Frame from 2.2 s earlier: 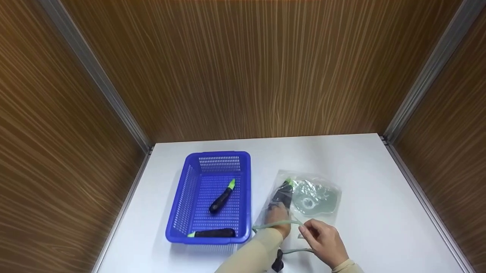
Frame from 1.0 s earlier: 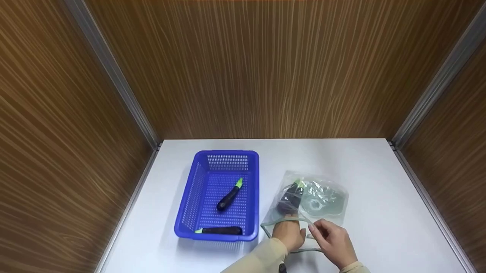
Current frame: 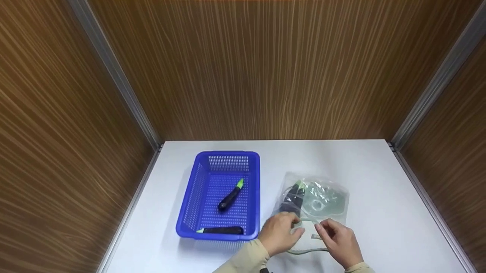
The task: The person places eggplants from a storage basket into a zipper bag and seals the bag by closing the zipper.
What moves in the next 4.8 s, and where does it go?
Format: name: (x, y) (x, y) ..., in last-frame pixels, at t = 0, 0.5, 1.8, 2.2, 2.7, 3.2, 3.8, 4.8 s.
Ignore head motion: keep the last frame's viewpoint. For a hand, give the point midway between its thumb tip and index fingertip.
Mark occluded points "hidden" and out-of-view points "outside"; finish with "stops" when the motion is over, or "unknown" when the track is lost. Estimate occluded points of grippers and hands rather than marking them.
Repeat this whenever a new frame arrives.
left hand: (304, 223) (274, 208) (235, 203) (230, 202) (222, 203) (221, 210) (223, 219) (227, 226)

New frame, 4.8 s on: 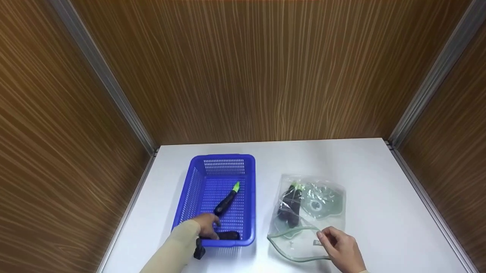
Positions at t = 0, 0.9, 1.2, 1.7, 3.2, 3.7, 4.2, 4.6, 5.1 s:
dark eggplant with green stem: (219, 236) (218, 234) (218, 234) (218, 232) (219, 224) (221, 221) (224, 219) (226, 217) (231, 219)
left hand: (223, 231) (218, 233) (217, 233) (217, 233) (222, 223) (223, 220) (225, 218) (227, 217) (233, 219)

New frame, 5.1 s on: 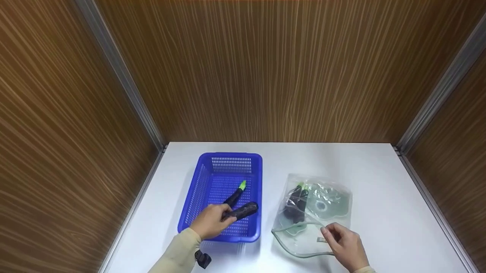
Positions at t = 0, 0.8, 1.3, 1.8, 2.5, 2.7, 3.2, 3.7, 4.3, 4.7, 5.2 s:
dark eggplant with green stem: (238, 214) (257, 226) (274, 234) (285, 240) (301, 243) (302, 241) (305, 239) (307, 235) (316, 225) (317, 221) (314, 217)
left hand: (239, 215) (259, 226) (273, 234) (284, 240) (299, 243) (301, 242) (304, 238) (306, 234) (314, 230) (314, 224) (312, 222)

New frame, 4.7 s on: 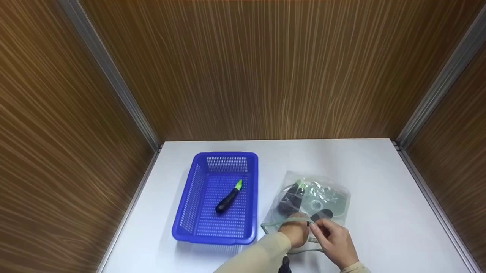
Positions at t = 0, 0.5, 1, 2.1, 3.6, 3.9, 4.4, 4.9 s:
dark eggplant with green stem: (314, 221) (311, 217) (305, 214) (297, 208) (300, 210) stops
left hand: (311, 223) (309, 221) (303, 219) (298, 213) (314, 231) (315, 235) (315, 236) (315, 240)

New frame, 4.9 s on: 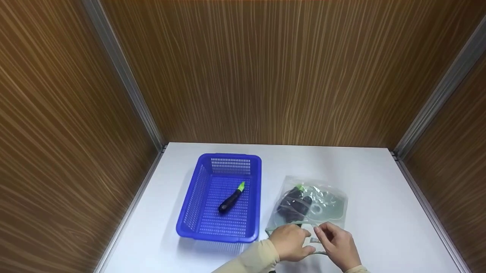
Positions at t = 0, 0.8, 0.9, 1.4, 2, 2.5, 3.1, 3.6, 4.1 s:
clear zipper bag with green trim: (308, 215) (309, 216) (309, 216) (309, 217) (309, 215) (310, 213) (313, 213) (322, 212) (334, 208)
dark eggplant with green stem: (295, 201) (295, 201) (295, 201) (295, 201) (295, 201) (295, 201) (297, 199) (307, 197) (324, 194)
dark eggplant with green stem: (302, 212) (302, 212) (302, 212) (302, 212) (302, 212) (302, 212) (305, 211) (314, 209) (327, 209)
left hand: (316, 240) (300, 217) (297, 214) (279, 204) (256, 194) (237, 191) (225, 190) (230, 197) (231, 207)
right hand: (320, 228) (321, 228) (321, 228) (322, 229) (322, 226) (323, 223) (327, 216) (342, 211) (348, 209)

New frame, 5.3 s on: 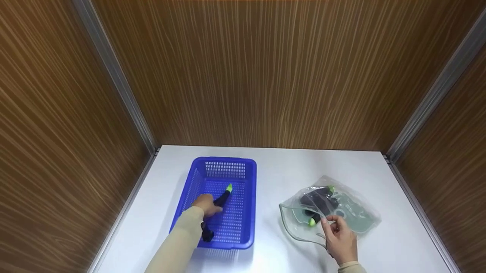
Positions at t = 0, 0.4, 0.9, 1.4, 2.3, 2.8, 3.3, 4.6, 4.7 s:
dark eggplant with green stem: (219, 201) (215, 202) (217, 199) (230, 197) (253, 207) (264, 216) (277, 224) (303, 234) (305, 234)
left hand: (222, 205) (219, 203) (223, 200) (233, 198) (247, 205) (258, 211) (272, 219) (302, 236) (302, 238)
right hand: (327, 217) (327, 216) (327, 216) (327, 216) (326, 216) (323, 217) (320, 217) (310, 220) (309, 221)

